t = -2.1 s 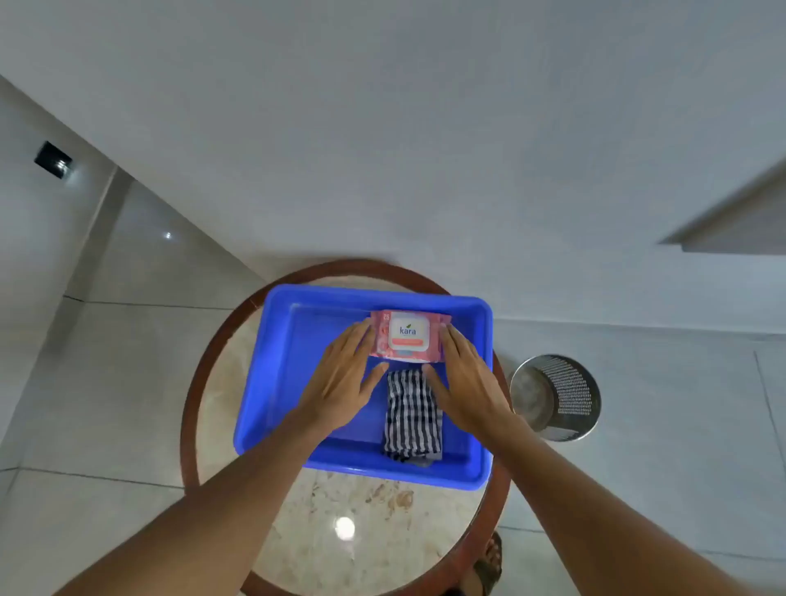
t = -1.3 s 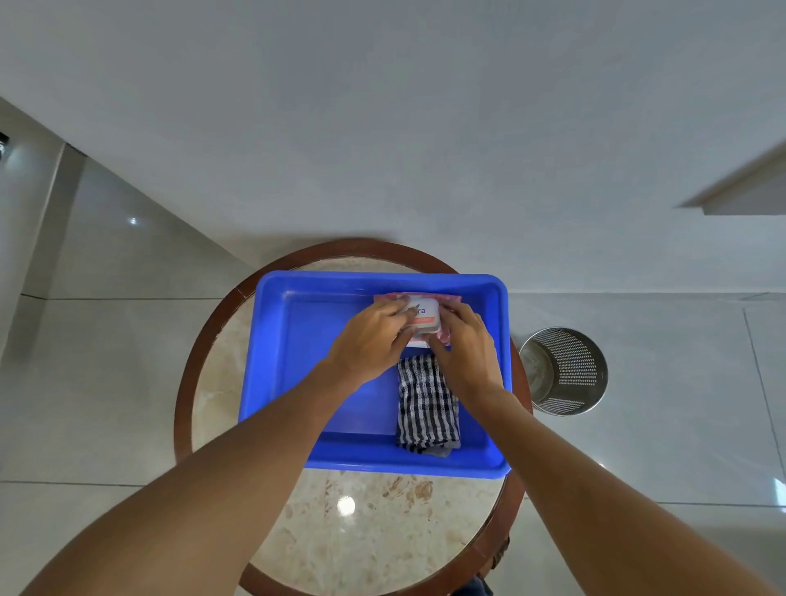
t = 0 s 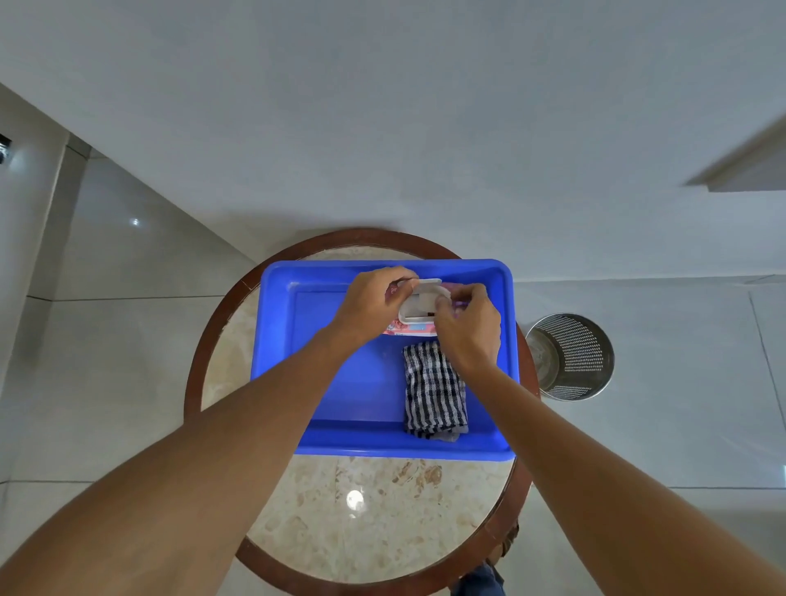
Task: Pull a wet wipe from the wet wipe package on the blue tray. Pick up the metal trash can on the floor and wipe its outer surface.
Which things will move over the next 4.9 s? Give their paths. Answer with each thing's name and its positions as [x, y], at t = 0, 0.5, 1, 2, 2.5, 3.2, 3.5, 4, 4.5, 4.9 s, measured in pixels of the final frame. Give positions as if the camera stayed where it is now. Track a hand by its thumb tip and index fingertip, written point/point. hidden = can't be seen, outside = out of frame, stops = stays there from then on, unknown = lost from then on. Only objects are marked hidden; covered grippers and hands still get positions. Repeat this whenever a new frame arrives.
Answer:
white wet wipe: [429, 302] [471, 303] [468, 317] [470, 312] [526, 294] [735, 452] [702, 472] [680, 449] [652, 387] [670, 423]
perforated metal trash can: [569, 356] [569, 356] [569, 356] [569, 356] [569, 356] [569, 356] [569, 356] [569, 359] [625, 379] [648, 393]
left hand: [411, 280]/[412, 280] [406, 322]/[405, 304] [424, 317]/[419, 303] [442, 306]/[452, 310] [493, 286]/[490, 293] [622, 376]/[621, 386] [601, 404]/[592, 401] [608, 388]/[603, 388] [637, 394]/[641, 394] [659, 404]/[663, 393]
right hand: [445, 297]/[451, 296] [483, 302]/[489, 295] [480, 314]/[481, 309] [485, 313]/[475, 312] [533, 296]/[520, 292] [742, 459]/[724, 453] [702, 477]/[702, 474] [682, 456]/[680, 448] [656, 399]/[660, 377] [672, 425]/[679, 421]

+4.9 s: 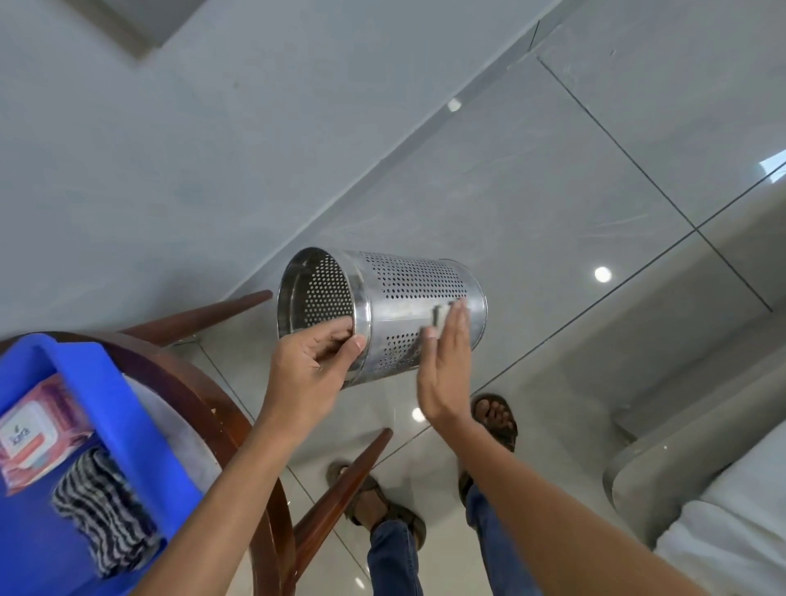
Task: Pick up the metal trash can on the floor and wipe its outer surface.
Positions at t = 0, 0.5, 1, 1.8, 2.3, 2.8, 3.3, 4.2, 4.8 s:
white wet wipe: [442, 317] [422, 289] [426, 271] [466, 307] [383, 263] [476, 260] [480, 277] [462, 263] [449, 283]
perforated metal trash can: [381, 313] [342, 304] [352, 298] [368, 335] [366, 291] [377, 301] [377, 303] [367, 299] [369, 306]
left hand: [358, 342]/[364, 321] [359, 348]/[357, 326] [342, 355]/[341, 328] [357, 302]/[362, 297] [381, 356]/[374, 333] [382, 375]/[378, 363] [383, 319]/[376, 296] [384, 365]/[372, 363] [391, 327]/[395, 346]
right hand: [434, 325]/[461, 300] [395, 298]/[413, 266] [410, 279]/[410, 252] [456, 305]/[462, 291] [373, 313]/[363, 265] [469, 255]/[470, 246] [468, 272]/[478, 255] [460, 260]/[465, 249] [441, 292]/[451, 265]

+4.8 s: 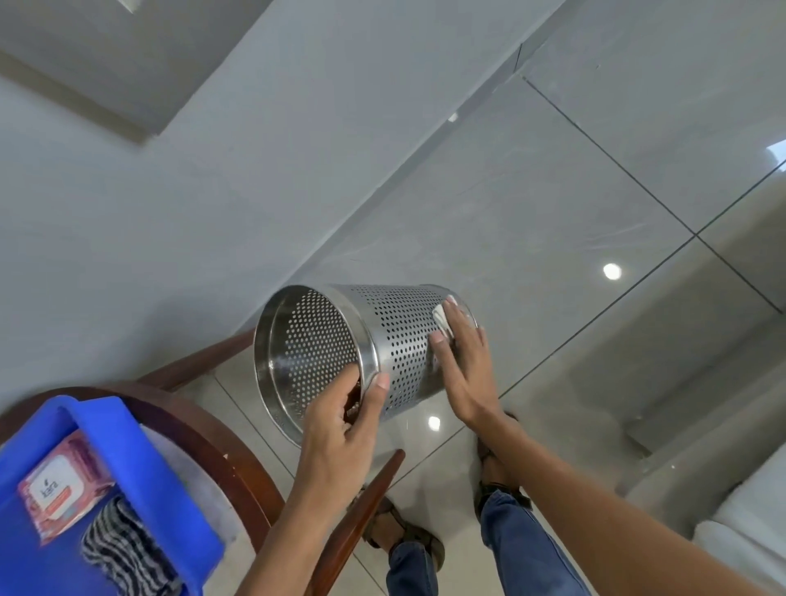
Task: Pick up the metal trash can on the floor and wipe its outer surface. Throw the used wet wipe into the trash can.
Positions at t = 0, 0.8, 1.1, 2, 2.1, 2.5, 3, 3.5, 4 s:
white wet wipe: [443, 317] [456, 306] [477, 341] [479, 346] [471, 340] [417, 319] [357, 329] [342, 346] [337, 331]
perforated metal trash can: [365, 350] [358, 332] [360, 331] [346, 313] [347, 315] [339, 316] stops
left hand: [384, 375]/[390, 391] [369, 391]/[363, 363] [371, 377]/[358, 346] [371, 360]/[374, 346] [372, 362]/[375, 347] [359, 335]/[360, 337] [348, 340]/[342, 329] [344, 345]/[343, 330] [291, 367]/[302, 361]
right hand: [435, 328]/[445, 298] [454, 306]/[448, 298] [482, 336]/[477, 354] [489, 339]/[482, 350] [482, 334]/[475, 341] [428, 314]/[421, 323] [369, 326]/[369, 325] [340, 326]/[339, 346] [338, 328]/[362, 314]

